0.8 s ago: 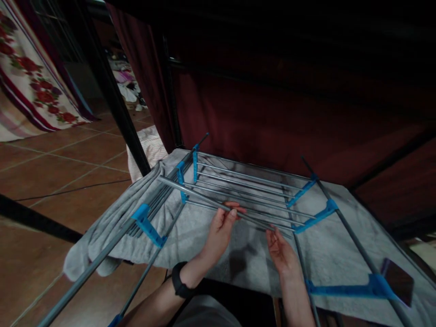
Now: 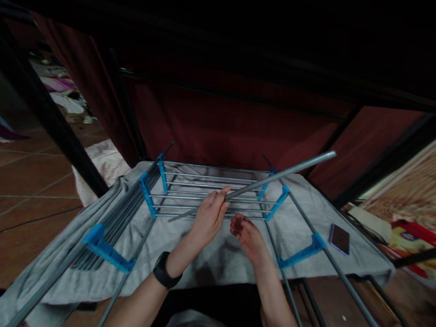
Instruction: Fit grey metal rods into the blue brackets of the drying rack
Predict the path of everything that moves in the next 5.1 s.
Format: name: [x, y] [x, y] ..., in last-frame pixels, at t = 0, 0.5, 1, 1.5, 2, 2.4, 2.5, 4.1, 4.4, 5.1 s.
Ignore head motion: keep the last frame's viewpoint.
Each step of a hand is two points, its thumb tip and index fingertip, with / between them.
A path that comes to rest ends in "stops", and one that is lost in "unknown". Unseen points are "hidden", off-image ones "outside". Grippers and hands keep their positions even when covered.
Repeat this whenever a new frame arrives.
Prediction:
grey metal rod: [228, 196] [216, 216] [211, 220] [213, 219] [211, 221] [206, 227] [206, 227] [209, 225] [203, 226] [207, 219]
left hand: [228, 204]/[232, 190] [218, 219]/[227, 211] [215, 225]/[222, 218] [203, 224]/[205, 219] [201, 226]/[203, 222] [196, 231]/[194, 229] [195, 232]/[193, 231] [198, 229]/[199, 227] [199, 228]/[200, 226] [196, 220]/[197, 220]
right hand: [239, 221]/[238, 218] [254, 220]/[258, 215] [264, 214]/[264, 214] [271, 208]/[272, 208] [274, 210]/[278, 209] [270, 219]/[273, 220] [270, 218]/[274, 218] [274, 220]/[278, 221] unknown

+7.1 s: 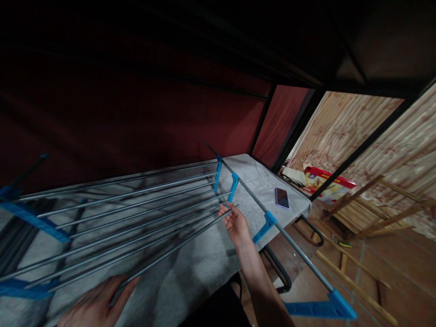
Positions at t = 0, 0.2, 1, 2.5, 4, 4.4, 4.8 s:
grey metal rod: [162, 258] [162, 260] [156, 266] [163, 252] [151, 258] [154, 256] [155, 256]
right hand: [232, 206]/[230, 205] [236, 204]/[232, 205] [242, 206]/[238, 213] [234, 195]/[233, 198] [233, 197]/[234, 197] [238, 199]/[237, 199] [243, 202]/[242, 203]

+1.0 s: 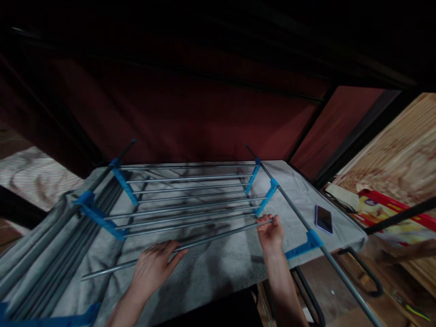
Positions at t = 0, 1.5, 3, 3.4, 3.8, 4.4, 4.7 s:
grey metal rod: [194, 243] [202, 233] [193, 236] [195, 235] [195, 235] [199, 241] [205, 240]
left hand: [185, 251]/[179, 251] [183, 248]/[181, 241] [185, 246]/[184, 238] [182, 245]/[180, 240] [185, 242]/[185, 238] [192, 248]/[188, 248] [181, 251]/[175, 251]
right hand: [277, 214]/[273, 220] [272, 200]/[271, 202] [271, 202]/[271, 202] [275, 205]/[274, 205] [279, 210]/[278, 211] [280, 221]/[284, 221] [285, 218]/[288, 221]

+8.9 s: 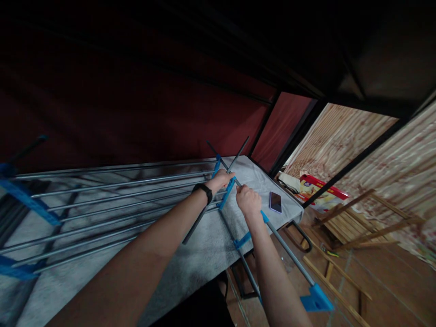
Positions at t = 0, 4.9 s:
grey metal rod: [221, 183] [162, 245]
left hand: [237, 173]/[231, 178] [78, 273]/[87, 272]
right hand: [239, 188]/[242, 192] [240, 212]/[240, 213]

